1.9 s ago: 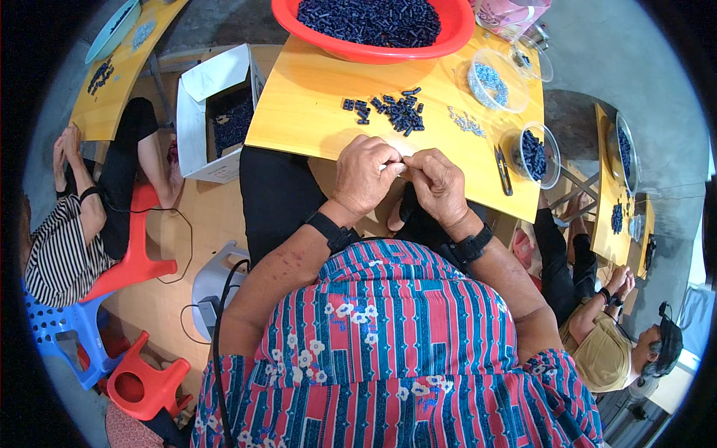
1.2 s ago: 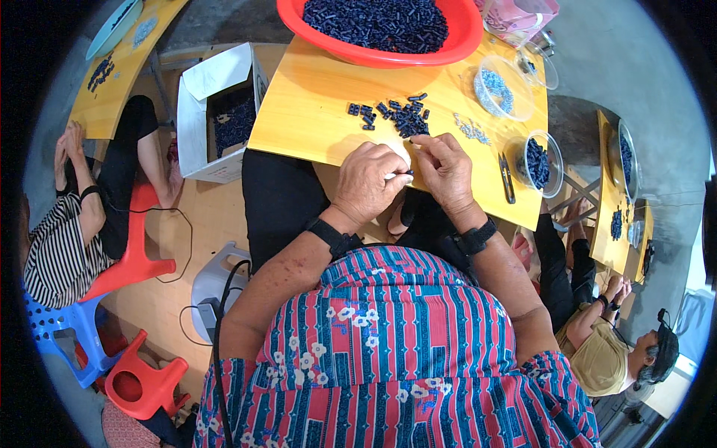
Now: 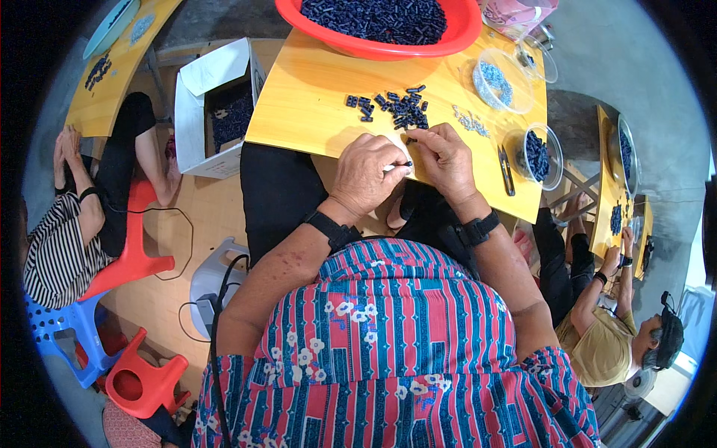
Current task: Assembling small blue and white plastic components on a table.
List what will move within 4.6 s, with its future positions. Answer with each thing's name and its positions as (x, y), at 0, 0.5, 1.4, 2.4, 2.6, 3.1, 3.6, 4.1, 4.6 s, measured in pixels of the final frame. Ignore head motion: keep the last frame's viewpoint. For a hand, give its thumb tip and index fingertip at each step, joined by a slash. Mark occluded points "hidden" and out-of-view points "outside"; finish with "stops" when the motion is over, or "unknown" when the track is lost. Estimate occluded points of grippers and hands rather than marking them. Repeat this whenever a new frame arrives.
small dark blue plastic shell: (411, 141) (412, 153) (408, 156) (407, 155) (407, 154) stops
right hand: (419, 147)/(414, 136) (416, 158)/(415, 148) (414, 169)/(413, 159) (414, 161)/(414, 146) (413, 159)/(412, 145) (411, 154)/(412, 146) (417, 155)/(413, 148) (415, 152)/(411, 149) (414, 152)/(410, 154)

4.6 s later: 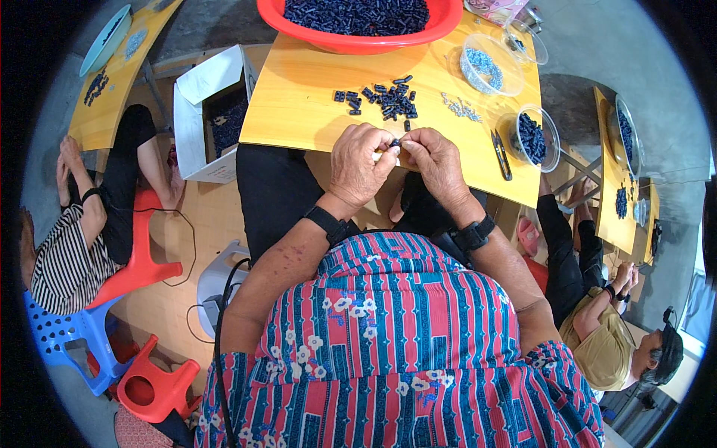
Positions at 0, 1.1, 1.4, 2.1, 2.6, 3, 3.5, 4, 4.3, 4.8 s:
left hand: (392, 150)/(386, 145) (395, 156)/(388, 151) (396, 156)/(388, 151) (395, 156)/(388, 152) (396, 157)/(390, 152) (397, 158)/(390, 152) (397, 157)/(390, 152) (395, 155)/(391, 151) (396, 158)/(392, 153) (400, 166)/(396, 156)
right hand: (407, 144)/(404, 146) (409, 144)/(410, 144) (411, 143)/(410, 143) (408, 146)/(408, 142) (412, 145)/(411, 142) (410, 147)/(410, 142) (407, 152)/(408, 145) (406, 153)/(403, 146) (411, 156)/(404, 145) (386, 132)/(372, 112)

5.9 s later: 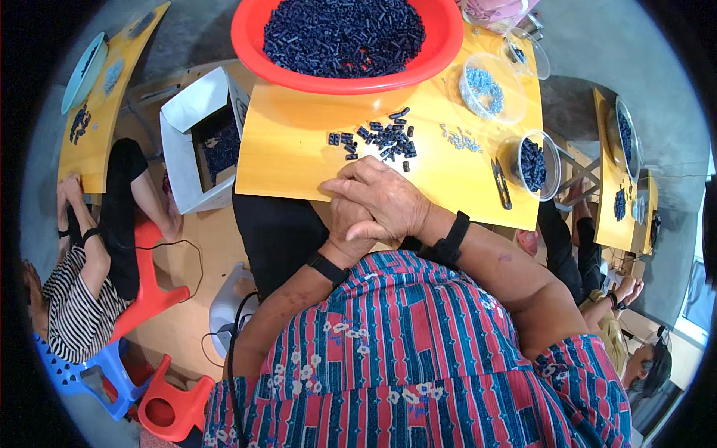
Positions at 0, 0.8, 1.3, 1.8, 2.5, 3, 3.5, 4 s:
small dark blue plastic shell: (406, 166) (406, 166) (406, 166) (406, 166) (403, 160) (401, 167) (394, 178) (390, 183)
left hand: (396, 214)/(387, 189) (392, 191)/(386, 188) (386, 192)/(379, 190) (386, 194)/(382, 192) (390, 199)/(387, 198) (389, 199)/(388, 193) (387, 181)/(385, 175) (385, 180)/(383, 176)
right hand: (348, 246)/(329, 184) (416, 158)/(401, 148) (392, 187)/(388, 185) (523, 141)/(524, 136) (405, 162)/(408, 151) (404, 164)/(406, 158) (397, 172)/(400, 167) (395, 177)/(396, 174)

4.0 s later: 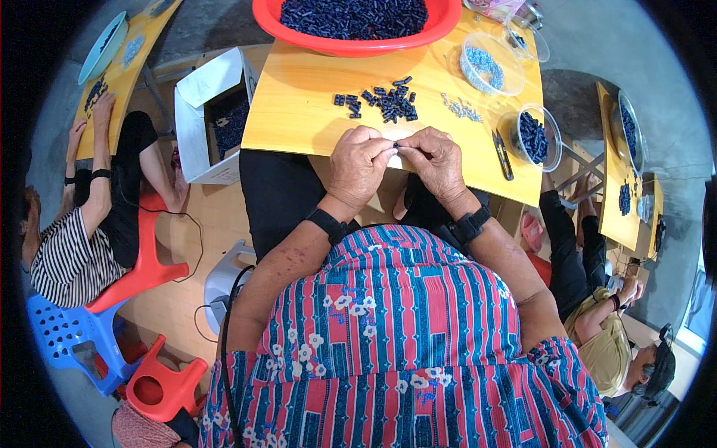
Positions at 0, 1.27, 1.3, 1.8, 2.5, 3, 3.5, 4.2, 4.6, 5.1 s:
right hand: (401, 149)/(401, 147) (403, 153)/(402, 151) (403, 154)/(402, 151) (421, 149)/(421, 145) (484, 128)/(484, 126) (473, 137)/(473, 138) (417, 148)/(411, 143) (410, 151)/(402, 150) (409, 154)/(400, 151) (414, 159)/(408, 150)

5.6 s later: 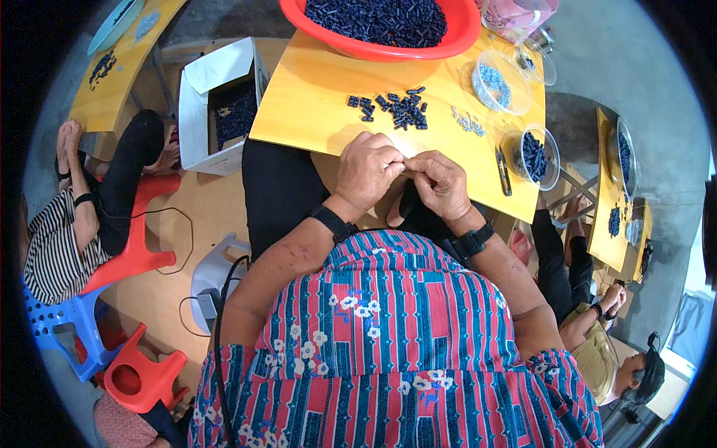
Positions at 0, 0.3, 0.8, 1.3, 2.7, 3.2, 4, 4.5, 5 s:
small dark blue plastic shell: hidden hidden hidden (414, 139) (415, 153) (408, 158) stops
right hand: (417, 170)/(410, 165) (416, 146)/(413, 133) (414, 144)/(412, 140) (423, 143)/(423, 137) (416, 156)/(409, 151) (413, 156)/(405, 152) (412, 157)/(405, 153) (414, 158)/(405, 153) (417, 165)/(409, 158)

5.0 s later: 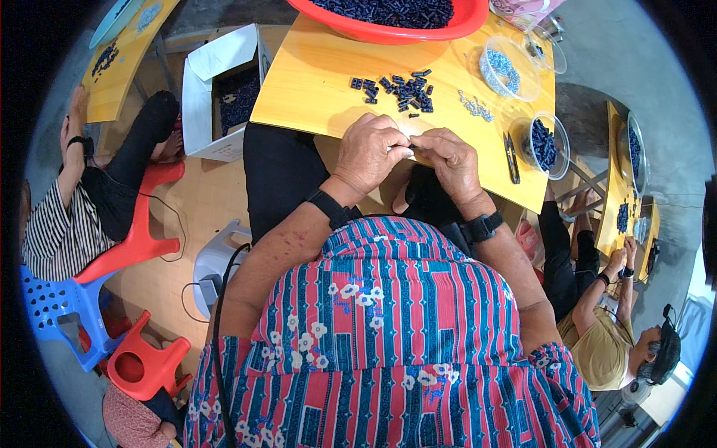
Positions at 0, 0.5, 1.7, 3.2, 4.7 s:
right hand: (422, 149)/(414, 142) (422, 144)/(416, 134) (419, 136)/(414, 122) (416, 144)/(409, 143) (347, 180)/(345, 128)

